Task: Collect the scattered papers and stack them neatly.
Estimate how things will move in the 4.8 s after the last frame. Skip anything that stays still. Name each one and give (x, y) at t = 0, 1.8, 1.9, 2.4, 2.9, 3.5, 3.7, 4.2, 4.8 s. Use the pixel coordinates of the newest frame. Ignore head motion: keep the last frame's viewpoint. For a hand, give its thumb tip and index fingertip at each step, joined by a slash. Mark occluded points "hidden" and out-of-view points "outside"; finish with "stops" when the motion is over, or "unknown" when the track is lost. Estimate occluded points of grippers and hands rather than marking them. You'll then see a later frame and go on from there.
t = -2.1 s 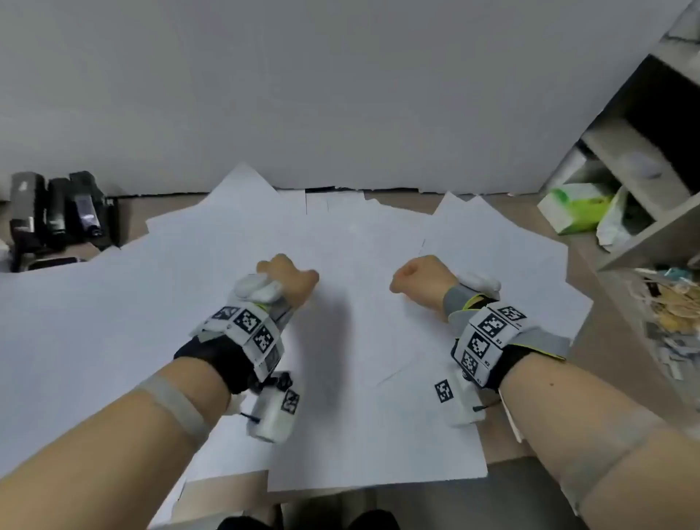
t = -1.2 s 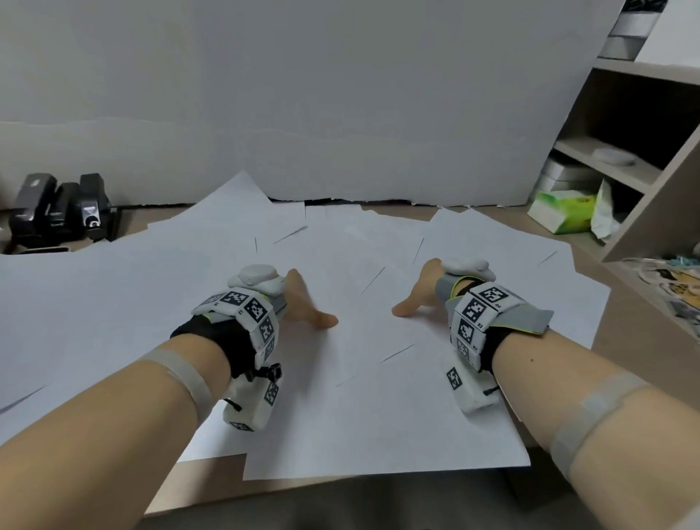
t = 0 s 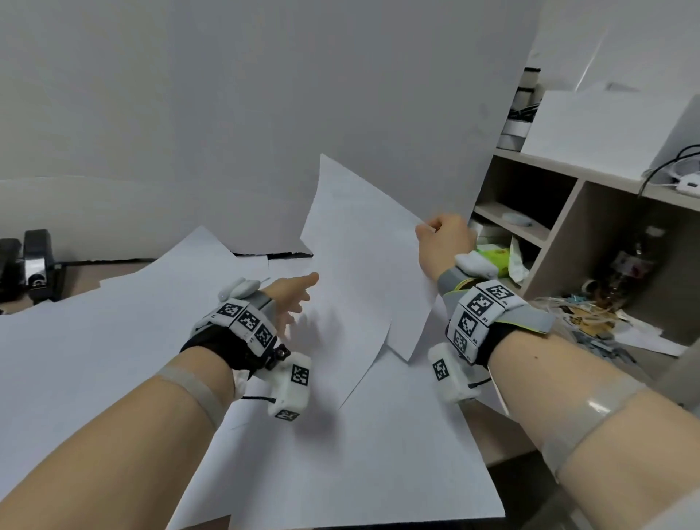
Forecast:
stack of white paper sheets: (361, 268) (272, 324) (265, 333) (314, 282) (342, 309) (332, 322) (332, 322) (332, 317) (326, 314)
white paper sheet: hidden hidden hidden hidden (442, 307) (420, 304) (423, 302) (416, 289) (311, 248)
left hand: (320, 276)/(310, 301) (232, 312)/(246, 314) (229, 297)/(255, 313) (280, 300)/(269, 278) (326, 320)/(313, 317) (301, 312)/(297, 300) (295, 324)/(288, 292) (299, 324)/(302, 306) (301, 313)/(299, 290)
right hand: (426, 230)/(425, 241) (269, 309)/(264, 312) (265, 323)/(260, 325) (366, 289)/(374, 304) (432, 326)/(452, 322) (423, 324)/(451, 326) (437, 333)/(451, 327) (449, 287)/(453, 283) (349, 279)/(338, 277)

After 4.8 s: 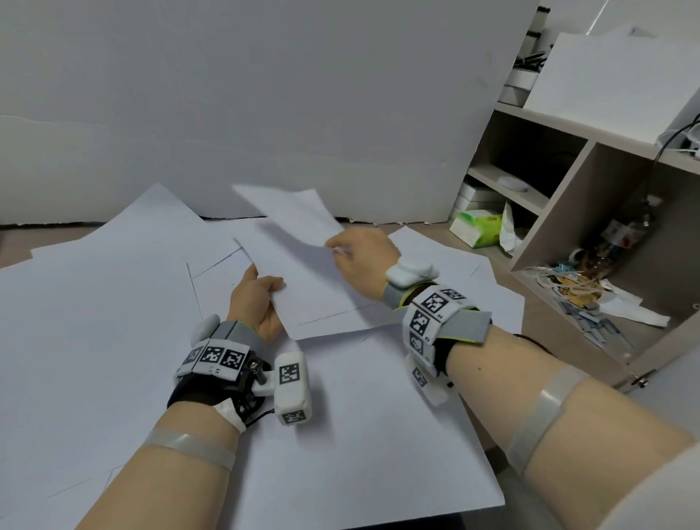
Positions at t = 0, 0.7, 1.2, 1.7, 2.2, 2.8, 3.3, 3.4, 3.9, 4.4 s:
stack of white paper sheets: (308, 284) (319, 279) (307, 275) (305, 272) (307, 272) (292, 271) (291, 282) (293, 281) (303, 297) (316, 293)
white paper sheet: hidden (411, 274) (408, 266) (416, 216) (398, 173) (336, 237) (295, 254) (294, 255) (361, 287) (321, 200)
left hand: (283, 289)/(280, 262) (286, 306)/(296, 277) (291, 305)/(295, 270) (288, 300)/(287, 265) (286, 302)/(283, 268) (288, 297)/(288, 263) (273, 285)/(273, 268) (259, 269)/(274, 267) (279, 288)/(279, 276) (281, 257)/(276, 275)
right hand: (338, 251)/(325, 248) (437, 263)/(445, 271) (431, 263)/(433, 266) (428, 213)/(440, 236) (410, 151)/(430, 182) (324, 211)/(359, 214) (300, 286)/(331, 264) (303, 299)/(335, 273) (354, 241)/(367, 253) (343, 199)/(320, 184)

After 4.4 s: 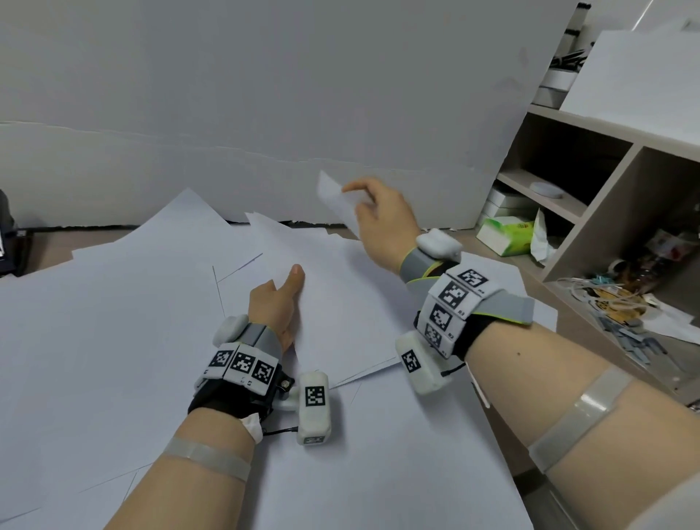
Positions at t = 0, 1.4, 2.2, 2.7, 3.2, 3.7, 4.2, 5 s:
stack of white paper sheets: (337, 301) (380, 314) (362, 289) (368, 296) (369, 297) (346, 298) (363, 311) (362, 297)
white paper sheet: (345, 208) (392, 307) hidden hidden hidden hidden hidden hidden
white paper sheet: hidden (486, 288) (502, 334) (506, 339) (490, 283) (370, 271) (372, 307) hidden
left hand: (303, 264)/(298, 281) (326, 282)/(341, 293) (336, 314)/(335, 279) (335, 316)/(337, 282) (337, 316)/(339, 285) (336, 313)/(339, 279) (335, 321)/(339, 298) (341, 309)/(337, 288)
right hand: (367, 207)/(343, 192) (456, 319)/(440, 313) (493, 357)/(516, 352) (517, 349)/(532, 348) (491, 263)/(498, 262) (372, 284)/(371, 282) (401, 291)/(407, 303) (494, 333)/(530, 331)

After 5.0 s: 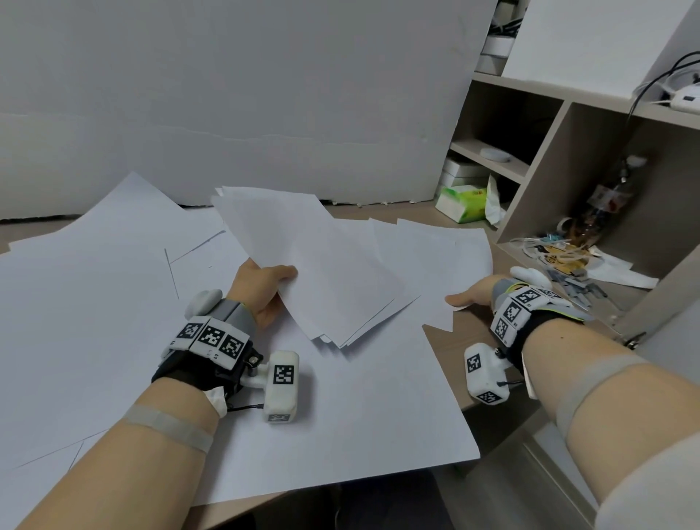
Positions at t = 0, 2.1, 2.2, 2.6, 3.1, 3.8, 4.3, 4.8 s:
stack of white paper sheets: (317, 264) (298, 249) (297, 250) (308, 256) (303, 270) (161, 279) (259, 281) (326, 268)
white paper sheet: (443, 262) hidden (406, 257) (372, 139) (284, 253) hidden hidden hidden
white paper sheet: (345, 415) (345, 415) (345, 415) (345, 415) (345, 415) (345, 415) (373, 388) (441, 365)
left hand: (297, 277)/(293, 258) (279, 275)/(276, 252) (278, 274)/(276, 253) (282, 276)/(281, 256) (294, 256)/(298, 256) (73, 283)/(80, 291) (195, 282)/(196, 280) (273, 258)/(275, 260)

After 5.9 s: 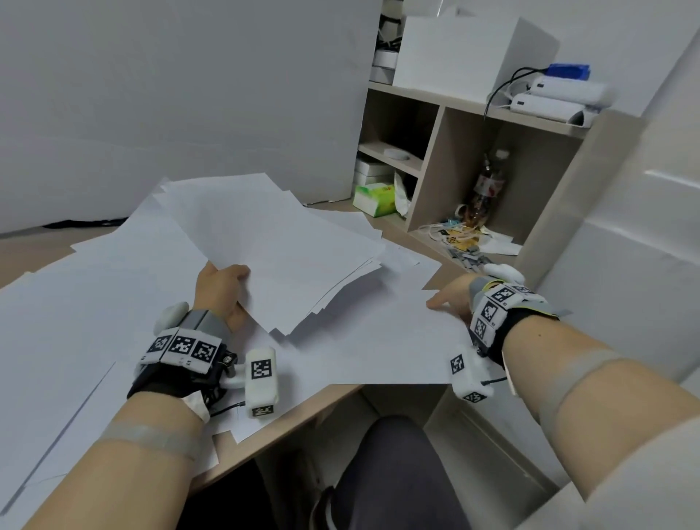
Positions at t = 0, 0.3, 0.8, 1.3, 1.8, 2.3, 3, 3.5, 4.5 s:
stack of white paper sheets: (279, 249) (283, 250) (305, 269) (285, 269) (263, 256) (256, 264) (259, 267) (249, 279) (177, 246)
white paper sheet: (383, 339) (389, 327) (365, 180) (283, 267) hidden hidden hidden hidden hidden
white paper sheet: hidden hidden hidden (352, 234) (352, 234) (342, 236) (334, 224) (195, 214) hidden
left hand: (249, 275)/(246, 257) (249, 275)/(248, 259) (267, 283)/(269, 269) (236, 249)/(275, 258) (239, 283)/(235, 261) (239, 277)/(227, 260) (240, 283)/(230, 261) (223, 282)/(219, 270) (178, 282)/(149, 255)
right hand: (427, 302)/(454, 302) (444, 287)/(457, 289) (409, 166)/(400, 158) (333, 291)/(304, 293) (387, 264)/(398, 256) (362, 270)/(394, 263) (362, 228)/(365, 222) (284, 254)/(261, 261) (294, 270)/(337, 255)

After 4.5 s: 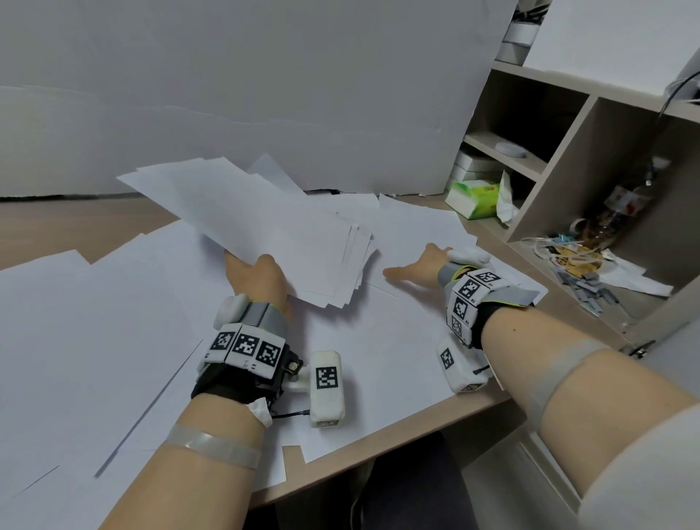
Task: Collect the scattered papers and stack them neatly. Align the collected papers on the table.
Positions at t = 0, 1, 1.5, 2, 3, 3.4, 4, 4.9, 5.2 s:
stack of white paper sheets: (268, 229) (286, 229) (290, 235) (294, 239) (325, 266) (303, 196) (268, 110) (265, 125) (272, 123)
white paper sheet: (421, 235) (421, 235) (431, 246) (424, 243) (315, 251) hidden hidden hidden hidden
left hand: (264, 267)/(242, 235) (278, 265)/(261, 239) (281, 269)/(269, 241) (282, 268)/(276, 238) (316, 286)/(315, 278) (268, 214)/(261, 209) (221, 162)/(226, 150) (229, 136)/(182, 108) (225, 129)/(208, 119)
right hand: (378, 272)/(424, 259) (435, 300)/(448, 263) (426, 274)/(462, 270) (448, 257)/(453, 248) (334, 283)/(328, 285) (361, 203)/(383, 186) (322, 146)/(332, 149) (307, 138)/(320, 120) (311, 136)/(309, 133)

